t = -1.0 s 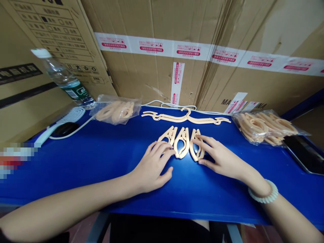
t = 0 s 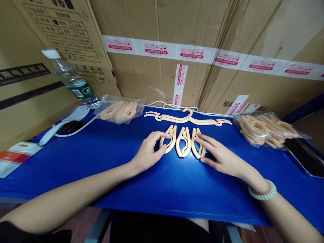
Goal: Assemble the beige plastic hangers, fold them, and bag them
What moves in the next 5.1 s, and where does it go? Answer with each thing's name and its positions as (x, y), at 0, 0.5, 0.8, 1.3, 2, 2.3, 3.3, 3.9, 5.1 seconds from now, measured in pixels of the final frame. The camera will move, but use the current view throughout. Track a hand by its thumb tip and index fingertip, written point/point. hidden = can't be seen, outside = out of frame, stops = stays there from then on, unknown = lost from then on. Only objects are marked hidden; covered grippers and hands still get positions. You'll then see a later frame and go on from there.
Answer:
beige folding hanger: (189, 119) (189, 119) (189, 119) (189, 119) (189, 119) (190, 120) (205, 112) (185, 125) (184, 125)
left hand: (163, 145)/(170, 140) (157, 148)/(169, 139) (159, 146)/(168, 139) (157, 143)/(166, 137) (161, 142)/(168, 138) (162, 142)/(168, 139) (159, 135)/(161, 125) (166, 138)/(169, 131) (165, 138)/(164, 128)
right hand: (201, 157)/(193, 138) (202, 158)/(194, 138) (202, 158)/(194, 139) (209, 140)/(206, 127) (212, 134)/(210, 122) (213, 132)/(209, 124) (229, 131)/(229, 131) (215, 142)/(206, 135) (215, 138)/(213, 130)

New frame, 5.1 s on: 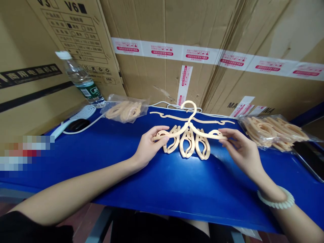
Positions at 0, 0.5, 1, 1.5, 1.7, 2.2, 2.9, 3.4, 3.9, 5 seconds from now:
beige folding hanger: (189, 124) (191, 157) (185, 155) (187, 153) (186, 153) (189, 157) (219, 148) (218, 149) (216, 148) hidden
left hand: (169, 137)/(168, 128) (176, 144)/(171, 132) (178, 150)/(176, 143) (180, 151)/(179, 143) (179, 150)/(178, 145) (180, 155)/(183, 149) (180, 172)/(188, 154) (182, 179)/(188, 155) (181, 175)/(187, 153) (166, 139)/(169, 133)
right hand: (220, 138)/(218, 130) (217, 139)/(215, 133) (196, 160)/(189, 154) (197, 162)/(189, 153) (197, 164)/(188, 154) (200, 166)/(189, 153) (220, 166)/(211, 139) (219, 167)/(211, 139) (216, 164)/(209, 139) unknown

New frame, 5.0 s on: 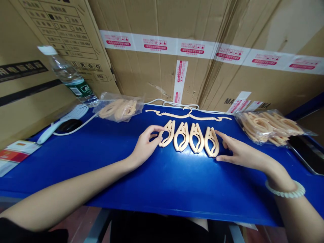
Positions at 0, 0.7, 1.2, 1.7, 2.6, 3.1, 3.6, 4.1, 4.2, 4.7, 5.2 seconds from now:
beige folding hanger: (189, 115) (189, 115) (189, 115) (189, 115) (189, 115) (195, 110) (212, 104) (211, 113) (206, 115) (192, 123) (185, 122)
left hand: (163, 137)/(165, 131) (162, 138)/(164, 134) (162, 138)/(164, 135) (162, 136)/(164, 134) (153, 132)/(158, 128) (151, 130)/(156, 126) (155, 128)/(157, 121) (163, 129)/(161, 121) (164, 130)/(162, 122) (167, 137)/(170, 129) (159, 132)/(162, 130)

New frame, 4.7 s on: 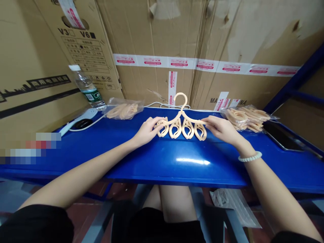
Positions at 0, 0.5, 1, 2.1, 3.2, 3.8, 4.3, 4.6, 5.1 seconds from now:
beige folding hanger: (182, 113) (176, 112) (175, 109) (178, 128) (177, 137) (177, 137) (213, 129) (211, 130) (212, 132)
left hand: (163, 125)/(166, 120) (156, 121)/(159, 120) (157, 120)/(160, 118) (158, 121)/(156, 117) (172, 137)/(172, 134) (171, 138)/(173, 136) (166, 136)/(173, 134) (166, 134)/(172, 133) (169, 138)/(173, 132)
right hand: (206, 125)/(200, 123) (208, 119)/(201, 118) (202, 119)/(207, 104) (203, 118)/(204, 112) (181, 144)/(174, 137) (183, 144)/(176, 139) (207, 128)/(208, 128) (206, 136)/(204, 126) (207, 134)/(207, 121)

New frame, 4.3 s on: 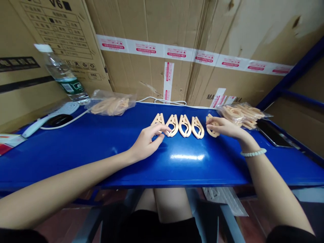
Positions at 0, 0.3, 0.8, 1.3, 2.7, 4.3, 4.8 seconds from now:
beige folding hanger: (158, 124) (158, 124) (158, 125) (157, 125) (155, 122) (154, 110) (154, 110)
beige folding hanger: (172, 126) (172, 126) (172, 126) (171, 125) (169, 123) (165, 110) (165, 110)
beige folding hanger: (185, 126) (185, 126) (185, 126) (185, 126) (181, 124) (174, 111) (174, 111)
beige folding hanger: (197, 128) (197, 128) (197, 128) (197, 128) (194, 126) (184, 112) (184, 112)
beige folding hanger: (212, 126) (209, 127) (210, 129) (209, 129) (206, 126) (195, 114) (195, 114)
left hand: (164, 135)/(172, 132) (163, 133)/(170, 132) (167, 136)/(171, 130) (179, 150)/(179, 132) (178, 147)/(176, 128) (166, 135)/(170, 127) (163, 129)/(167, 120)
right hand: (206, 126)/(207, 126) (205, 134)/(202, 123) (206, 132)/(206, 118) (196, 142)/(202, 121) (187, 139)/(186, 124) unknown

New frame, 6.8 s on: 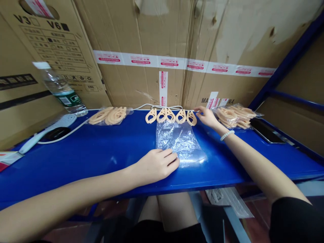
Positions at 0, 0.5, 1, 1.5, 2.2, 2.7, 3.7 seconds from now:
beige folding hanger: (191, 118) (193, 119) (197, 129) (199, 162) (180, 158) (188, 159) (183, 133)
clear plastic bag: (178, 142) (178, 147) (171, 148) (170, 146) (169, 146) (171, 149) (173, 147)
left hand: (172, 160)/(176, 160) (189, 197)/(189, 168) (186, 189)/(188, 165) (184, 189)/(187, 168) (183, 186)/(186, 168) (184, 188)/(186, 170) (184, 187)/(187, 167)
right hand: (194, 114)/(191, 112) (202, 122)/(193, 116) (207, 132)/(203, 129) (219, 169)/(212, 166) (182, 184)/(177, 175) (188, 183)/(183, 177) (190, 118)/(178, 111)

